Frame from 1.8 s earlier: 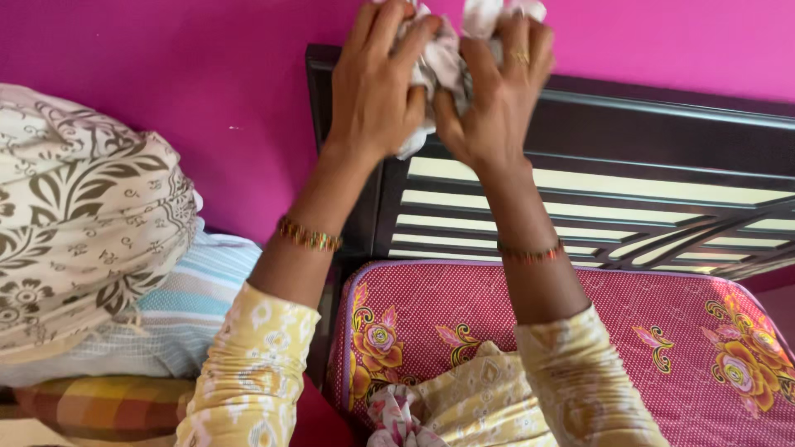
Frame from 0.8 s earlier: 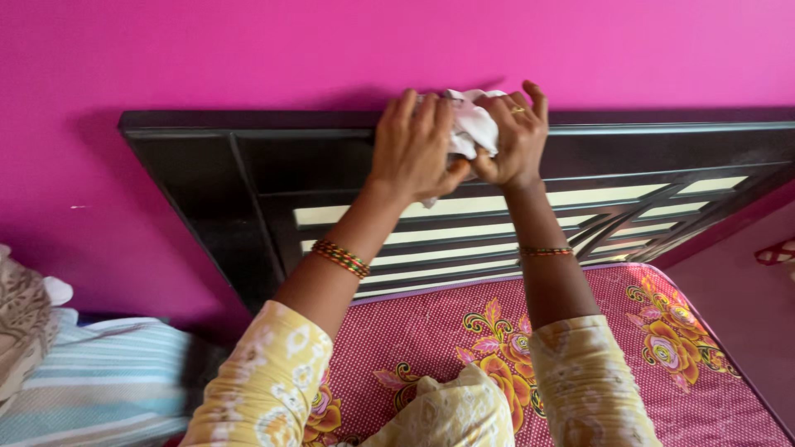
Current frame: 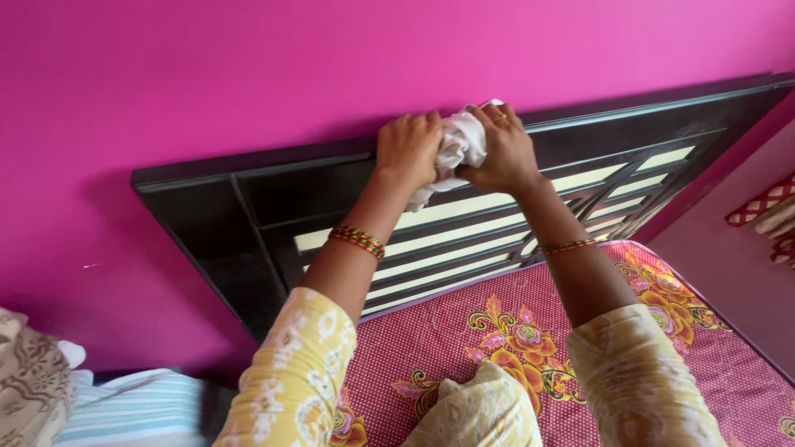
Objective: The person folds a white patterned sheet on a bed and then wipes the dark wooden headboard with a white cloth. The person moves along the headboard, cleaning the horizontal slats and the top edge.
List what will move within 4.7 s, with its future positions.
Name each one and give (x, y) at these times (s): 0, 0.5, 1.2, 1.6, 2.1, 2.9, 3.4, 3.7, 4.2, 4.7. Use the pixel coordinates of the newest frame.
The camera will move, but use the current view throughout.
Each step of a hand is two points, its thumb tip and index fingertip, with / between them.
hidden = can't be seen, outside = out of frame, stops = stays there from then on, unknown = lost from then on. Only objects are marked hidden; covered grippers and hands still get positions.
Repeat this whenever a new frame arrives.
white cloth: (457, 147) (309, 159) (247, 167) (326, 154) (494, 125) (633, 101) (590, 109) (555, 112) (484, 144) (396, 153)
left hand: (426, 165)/(430, 125) (298, 190)/(282, 138) (243, 196)/(211, 145) (317, 183)/(290, 127) (460, 158)/(451, 106) (599, 91)/(593, 92) (568, 91)/(563, 83) (529, 94)/(527, 88) (453, 131)/(459, 110) (375, 174)/(375, 121)
right hand: (454, 167)/(471, 107) (322, 188)/(314, 101) (265, 190)/(269, 134) (335, 175)/(343, 117) (486, 147)/(511, 85) (617, 112)/(627, 66) (579, 124)/(594, 65) (545, 122)/(558, 68) (481, 143)/(489, 97) (404, 155)/(400, 107)

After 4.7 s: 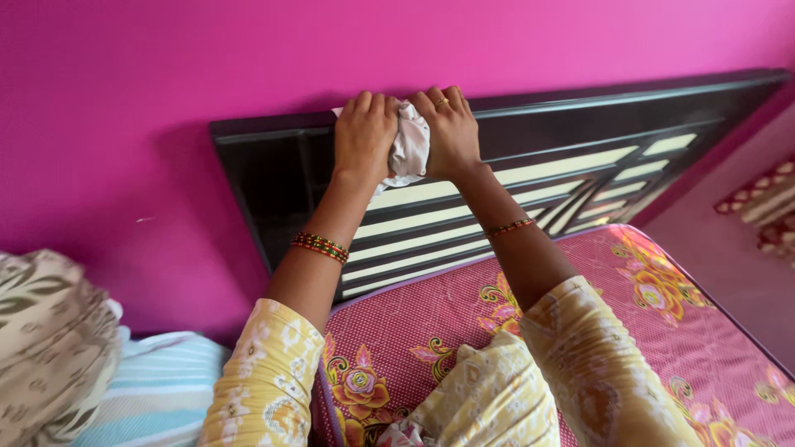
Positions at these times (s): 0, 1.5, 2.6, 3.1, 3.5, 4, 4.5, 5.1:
white cloth: (406, 140) (273, 266) (315, 360) (342, 332) (336, 209) (338, 259) (342, 290) (353, 330)
left hand: (385, 161)/(387, 109) (269, 279)/(266, 253) (319, 382)/(304, 349) (350, 337)/(332, 292) (341, 242)/(338, 186) (342, 277)/(332, 244) (340, 312)/(335, 282) (348, 358)/(342, 324)
right hand: (414, 142)/(411, 97) (291, 281)/(273, 253) (325, 390)/(309, 344) (333, 348)/(343, 294) (328, 232)/(349, 181) (336, 269)/(340, 237) (345, 319)/(339, 277) (352, 362)/(349, 318)

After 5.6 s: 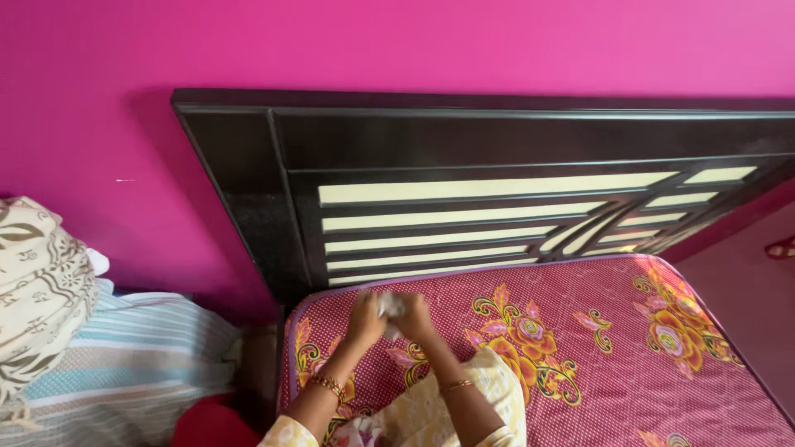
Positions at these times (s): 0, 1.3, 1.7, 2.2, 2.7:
white cloth: (391, 310) (418, 258) (415, 280) (409, 307) (510, 196)
left hand: (385, 312)/(380, 295) (396, 267)/(412, 250) (391, 292)/(412, 275) (395, 324)/(398, 306) (474, 211)/(507, 187)
right hand: (387, 316)/(392, 296) (421, 277)/(412, 248) (421, 302)/(413, 271) (419, 326)/(406, 303) (506, 224)/(528, 182)

